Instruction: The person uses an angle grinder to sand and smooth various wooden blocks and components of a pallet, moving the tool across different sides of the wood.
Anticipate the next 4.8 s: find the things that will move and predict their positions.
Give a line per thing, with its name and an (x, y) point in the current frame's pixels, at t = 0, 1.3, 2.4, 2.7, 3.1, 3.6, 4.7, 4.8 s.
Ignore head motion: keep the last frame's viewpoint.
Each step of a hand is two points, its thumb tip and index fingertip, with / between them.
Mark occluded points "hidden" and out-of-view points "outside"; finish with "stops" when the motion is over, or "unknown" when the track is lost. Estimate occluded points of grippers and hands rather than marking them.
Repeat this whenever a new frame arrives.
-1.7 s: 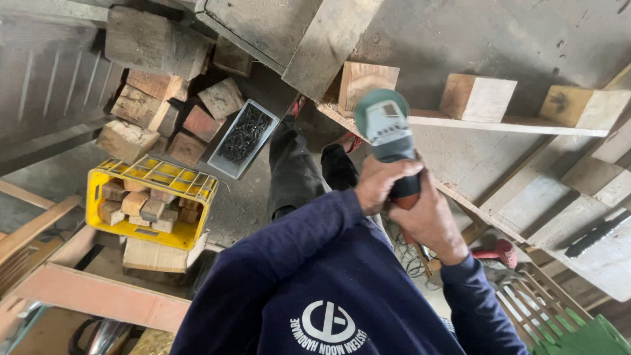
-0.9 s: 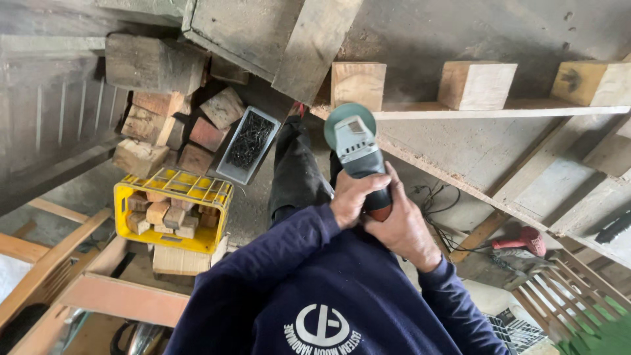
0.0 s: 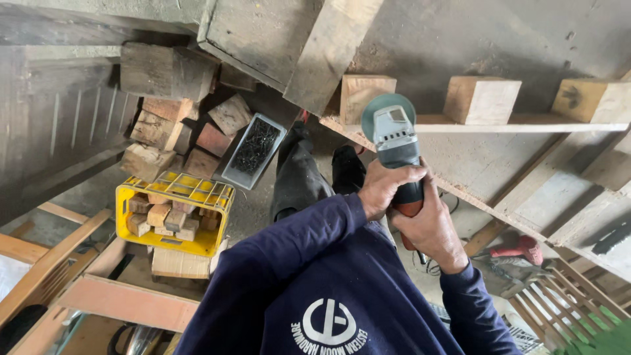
angle grinder with green disc: (398, 153) (366, 146) (390, 170) (398, 184) (396, 176) (401, 154) (532, 230) (540, 230)
left hand: (421, 172)/(423, 168) (390, 159)/(391, 160) (417, 188)/(413, 184) (422, 207)/(420, 202) (421, 196)/(420, 192) (427, 172)/(422, 169) (517, 246)/(505, 228) (494, 206)/(475, 187)
right hand: (395, 212)/(422, 163) (368, 208)/(393, 163) (387, 233)/(408, 188) (386, 248)/(412, 204) (386, 237)/(414, 192) (396, 217)/(418, 173) (506, 248)/(527, 226) (514, 248)/(529, 228)

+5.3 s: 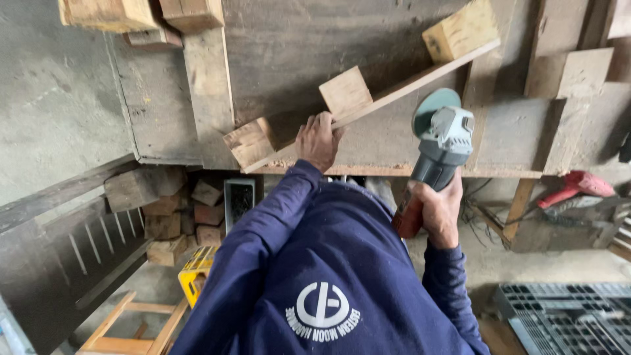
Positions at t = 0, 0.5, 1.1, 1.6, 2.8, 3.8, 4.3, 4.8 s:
angle grinder with green disc: (439, 158) (447, 153) (478, 153) (493, 155) (490, 112) (517, 109) (510, 126) (517, 135)
wooden plank with three blocks: (353, 106) (353, 114) (369, 85) (375, 75) (264, 63) (351, 85) (353, 109) (360, 106)
left hand: (345, 127)/(331, 124) (342, 134)/(326, 125) (331, 102)/(309, 117) (371, 122)/(351, 56) (183, 31)/(176, 21) (362, 92)/(342, 35) (357, 126)/(353, 68) (404, 131)/(371, 78)
right hand: (417, 185)/(432, 164) (418, 173)/(437, 155) (450, 176)/(468, 154) (466, 176)/(482, 154) (474, 139)/(481, 117) (492, 140)/(501, 115) (486, 154)/(497, 132) (495, 162)/(505, 140)

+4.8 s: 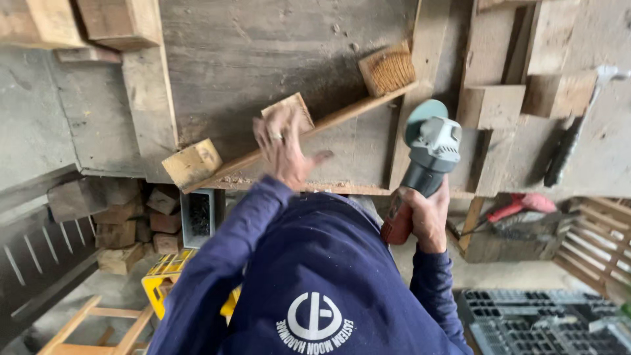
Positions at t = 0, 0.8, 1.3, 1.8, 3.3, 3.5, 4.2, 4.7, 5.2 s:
angle grinder with green disc: (428, 166) (382, 151) (430, 124) (384, 145) (329, 169) (323, 170) (316, 159) (309, 154) (317, 150)
left hand: (332, 156)/(295, 106) (398, 168)/(397, 158) (446, 145)/(444, 138) (402, 164)/(400, 154) (344, 189)/(347, 177) (339, 190)/(344, 179) (329, 173)/(334, 166) (326, 168)/(330, 162) (335, 160)/(338, 159)
right hand: (407, 191)/(420, 169) (367, 180)/(390, 151) (409, 153)/(433, 128) (372, 179)/(392, 146) (316, 201)/(336, 171) (310, 205)/(331, 174) (310, 207)/(340, 164) (303, 203)/(334, 155) (312, 195)/(337, 152)

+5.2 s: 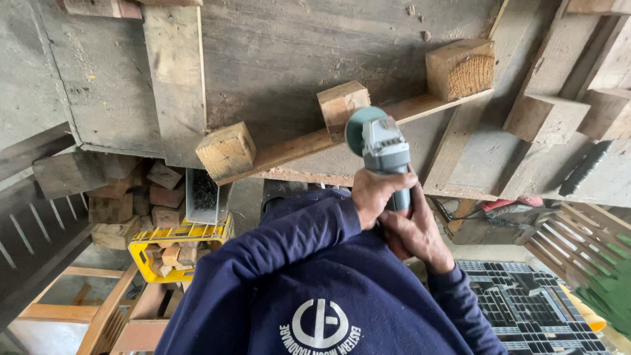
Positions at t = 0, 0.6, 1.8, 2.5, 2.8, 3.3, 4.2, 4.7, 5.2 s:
angle grinder with green disc: (387, 163) (399, 156) (372, 161) (376, 162) (369, 155) (364, 154) (389, 160) (385, 153) (383, 151)
left hand: (412, 180)/(409, 175) (430, 170)/(418, 163) (395, 179)/(393, 169) (399, 176)/(400, 165) (393, 171)/(394, 162) (383, 171)/(387, 162) (413, 173)/(413, 162) (408, 169)/(407, 154) (405, 166)/(405, 151)
right hand: (383, 213)/(404, 165) (409, 205)/(405, 167) (372, 214)/(395, 158) (374, 213)/(395, 155) (371, 208)/(389, 153) (381, 210)/(394, 150) (402, 208)/(410, 152) (401, 200)/(412, 143) (402, 196)/(411, 137)

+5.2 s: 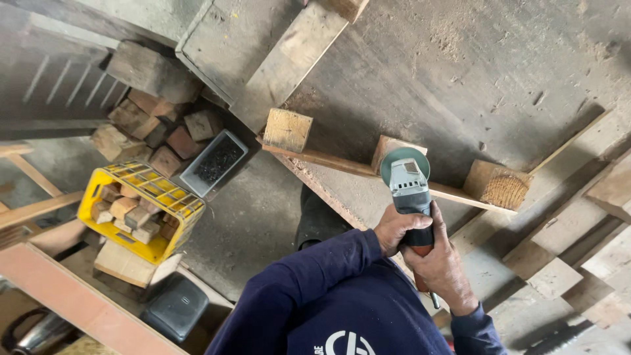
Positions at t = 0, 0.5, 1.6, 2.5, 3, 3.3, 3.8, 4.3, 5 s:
angle grinder with green disc: (411, 200) (405, 202) (390, 197) (409, 220) (408, 225) (412, 227) (400, 216) (400, 216) (391, 213)
left hand: (425, 220)/(429, 211) (417, 223)/(423, 216) (401, 218)/(401, 215) (412, 239)/(409, 237) (421, 246)/(420, 242) (427, 248)/(426, 242) (411, 241)/(412, 232) (412, 241)/(413, 231) (403, 239)/(405, 230)
right hand: (406, 248)/(439, 202) (393, 249)/(432, 205) (365, 237)/(405, 208) (385, 258)/(424, 233) (389, 269)/(426, 235) (391, 271)/(434, 234) (385, 262)/(425, 222) (384, 260)/(426, 223) (376, 259)/(416, 219)

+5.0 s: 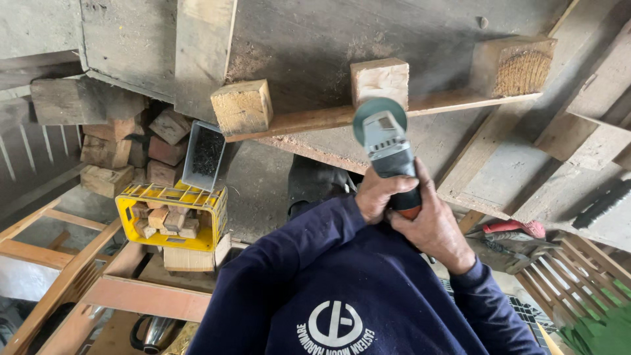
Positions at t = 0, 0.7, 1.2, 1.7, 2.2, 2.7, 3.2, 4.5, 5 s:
angle grinder with green disc: (392, 158) (396, 152) (398, 132) (392, 140) (410, 163) (310, 174) (251, 176) (347, 168) (433, 162)
left hand: (413, 184)/(414, 170) (421, 171)/(421, 161) (421, 159)/(421, 151) (414, 160)/(412, 150) (430, 191)/(431, 174) (331, 187)/(330, 173) (267, 189)/(276, 178) (365, 189)/(366, 177) (450, 190)/(450, 175)
right hand: (391, 215)/(424, 155) (393, 207)/(422, 147) (397, 199)/(426, 138) (396, 202)/(421, 137) (403, 221)/(435, 160) (338, 226)/(339, 160) (265, 234)/(281, 170) (345, 221)/(374, 167) (416, 213)/(452, 170)

